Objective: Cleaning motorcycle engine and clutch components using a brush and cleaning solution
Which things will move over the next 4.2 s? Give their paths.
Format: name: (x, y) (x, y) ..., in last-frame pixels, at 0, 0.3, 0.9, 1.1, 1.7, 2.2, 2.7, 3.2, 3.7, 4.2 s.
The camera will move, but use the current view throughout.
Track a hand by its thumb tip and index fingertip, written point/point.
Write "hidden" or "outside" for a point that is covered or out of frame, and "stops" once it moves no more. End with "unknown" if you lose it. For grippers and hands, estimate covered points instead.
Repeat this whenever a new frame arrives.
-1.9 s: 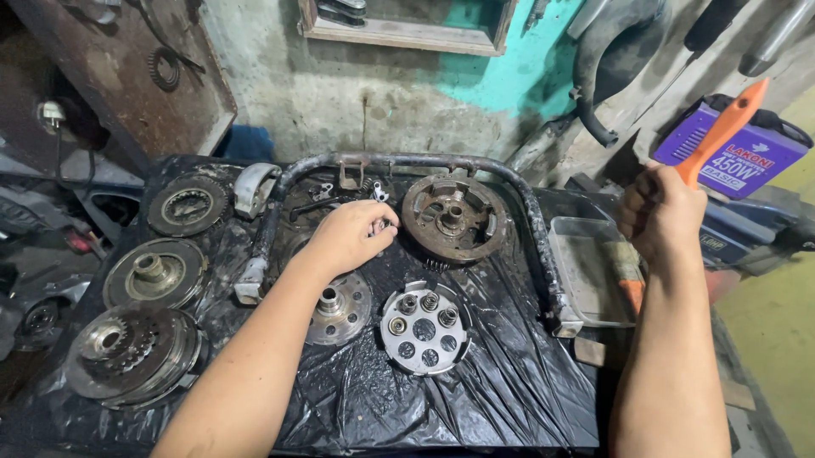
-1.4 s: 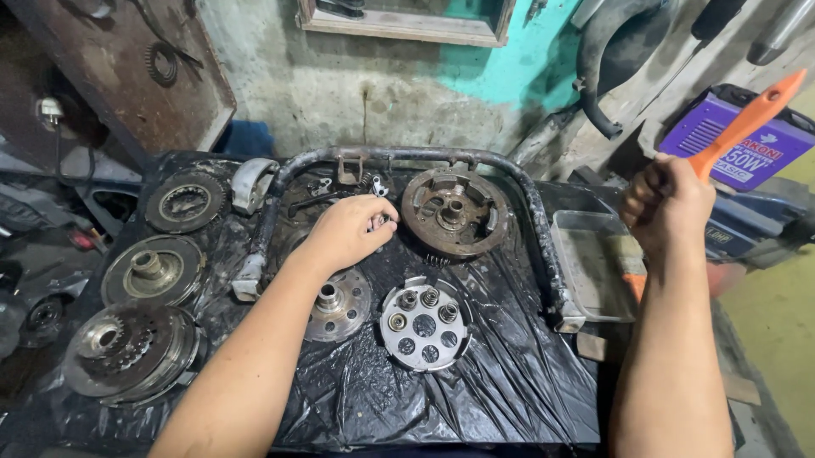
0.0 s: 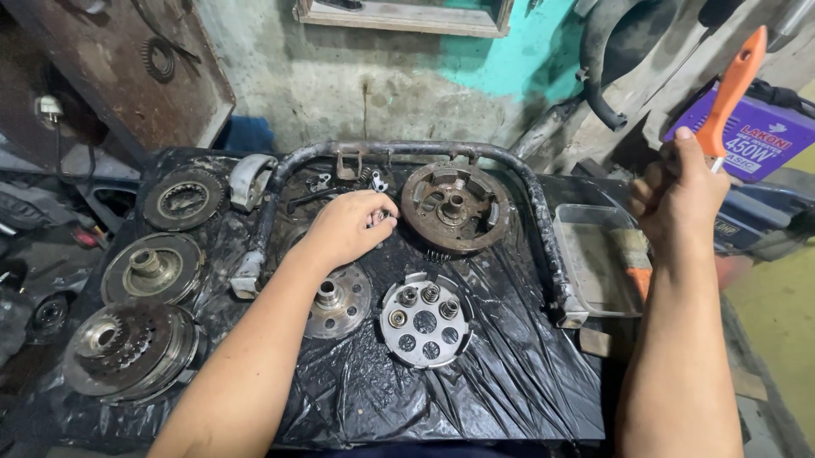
orange-handled paintbrush: (713, 131) (721, 134) (654, 134) (535, 179) (478, 212) (492, 192) (495, 194) (480, 206) (477, 211) (487, 198)
small metal clutch spring: (378, 218) (379, 218) (411, 209) (413, 218) (405, 218) (409, 214) (409, 217) (396, 221) (401, 219) (403, 207)
left hand: (392, 223)/(394, 220) (392, 224)/(394, 220) (412, 222)/(416, 203) (410, 228)/(414, 209) (405, 219)/(417, 204) (413, 223)/(415, 205) (414, 228)/(413, 212) (409, 230)/(400, 225) (408, 225)/(406, 215) (404, 216)/(407, 206)
right hand: (681, 129)/(681, 169) (687, 132)/(683, 173) (612, 135)/(596, 127) (476, 177)/(482, 152) (438, 223)/(442, 204) (461, 196)/(472, 174) (468, 193)/(476, 178) (449, 209)/(459, 187) (447, 208)/(461, 187) (459, 198)/(471, 178)

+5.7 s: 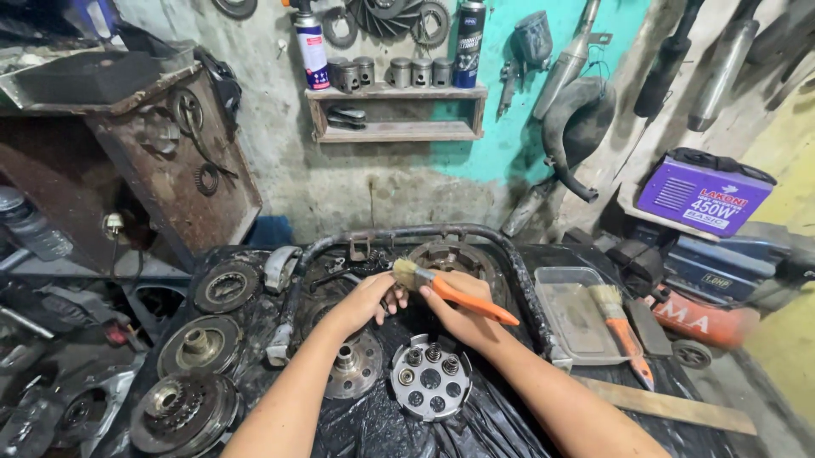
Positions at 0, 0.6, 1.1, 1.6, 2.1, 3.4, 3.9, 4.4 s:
orange-handled paintbrush: (450, 291) (458, 286) (462, 282) (467, 280) (469, 278) (464, 268) stops
left hand: (397, 279)/(411, 284) (401, 280)/(407, 266) (417, 298)/(420, 274) (411, 292)/(414, 284) (407, 289)/(413, 287) (408, 287)/(411, 274) (409, 289)/(412, 278) (410, 290)/(412, 282)
right hand: (423, 287)/(422, 287) (428, 278)/(441, 293) (427, 276)/(436, 281) (432, 272)/(444, 276) (433, 266)/(443, 282) (435, 256)/(442, 276) (434, 269)/(440, 262) (436, 267)/(439, 267)

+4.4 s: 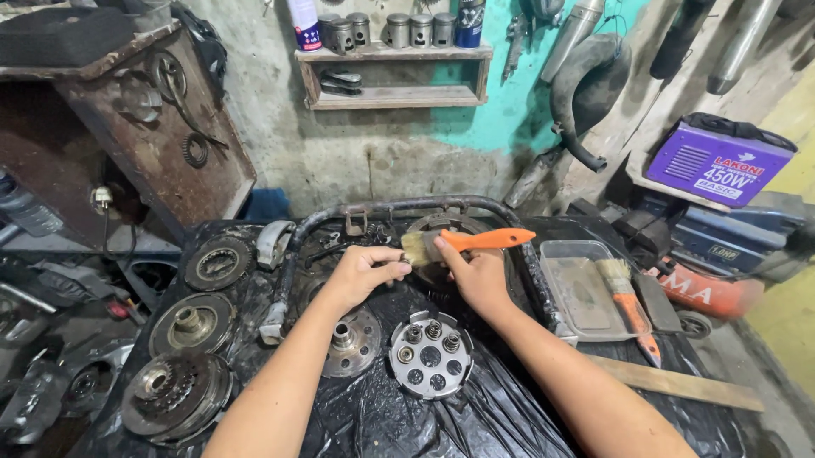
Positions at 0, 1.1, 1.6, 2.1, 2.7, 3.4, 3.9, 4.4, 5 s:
right hand: (438, 243)/(441, 243) (439, 241)/(443, 254) (441, 243)/(446, 241) (437, 243)/(448, 235) (442, 239)/(452, 233) (438, 243)/(447, 239) (440, 243)/(448, 235) (431, 244)/(435, 260) (442, 241)/(446, 236)

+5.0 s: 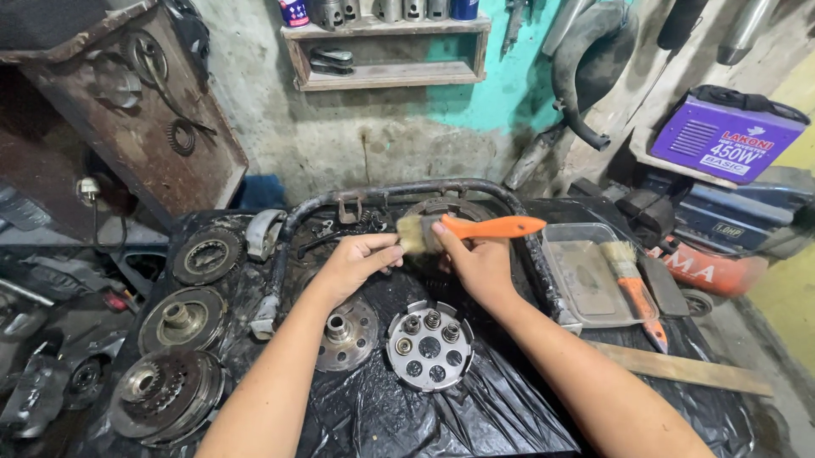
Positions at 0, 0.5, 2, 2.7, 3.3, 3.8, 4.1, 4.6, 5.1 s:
orange-handled paintbrush: (465, 229) (458, 235) (440, 263) (426, 272) (460, 235) (464, 230) (461, 234) stops
small metal clutch spring: (397, 244) (404, 245) (377, 245) (385, 242) (392, 240) (392, 238) stops
left hand: (402, 250)/(409, 241) (405, 253)/(413, 241) (380, 227)/(398, 224) (381, 234)/(396, 226) (400, 239)/(409, 233) stops
right hand: (439, 229)/(443, 223) (431, 238)/(439, 226) (411, 261)/(411, 243) (409, 268)/(407, 250) (431, 232)/(426, 227) (440, 225)/(441, 246) (434, 232)/(432, 232) (433, 227)/(435, 239) (432, 227)/(439, 245)

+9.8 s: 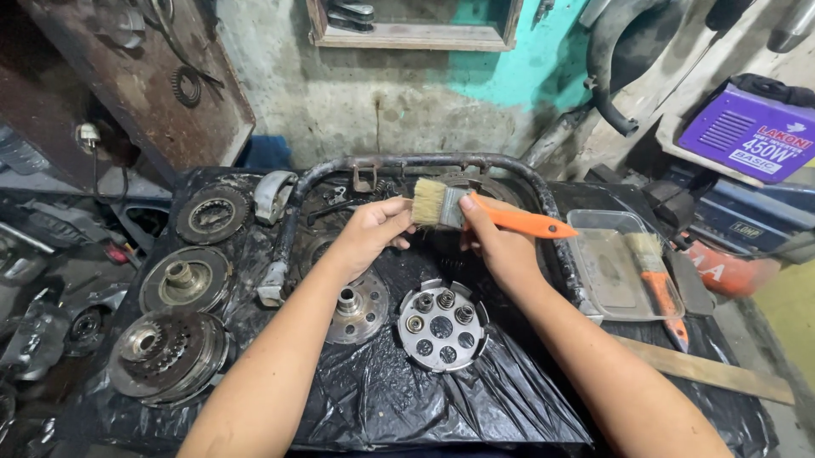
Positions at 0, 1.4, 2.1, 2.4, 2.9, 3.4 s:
left hand: (416, 211)/(427, 207) (425, 224)/(427, 203) (422, 224)/(421, 205) (417, 229)/(410, 211) stops
right hand: (460, 199)/(461, 229) (455, 202)/(455, 222) (464, 200)/(468, 227) (450, 206)/(447, 223) (449, 203)/(450, 230) (456, 207)/(450, 214)

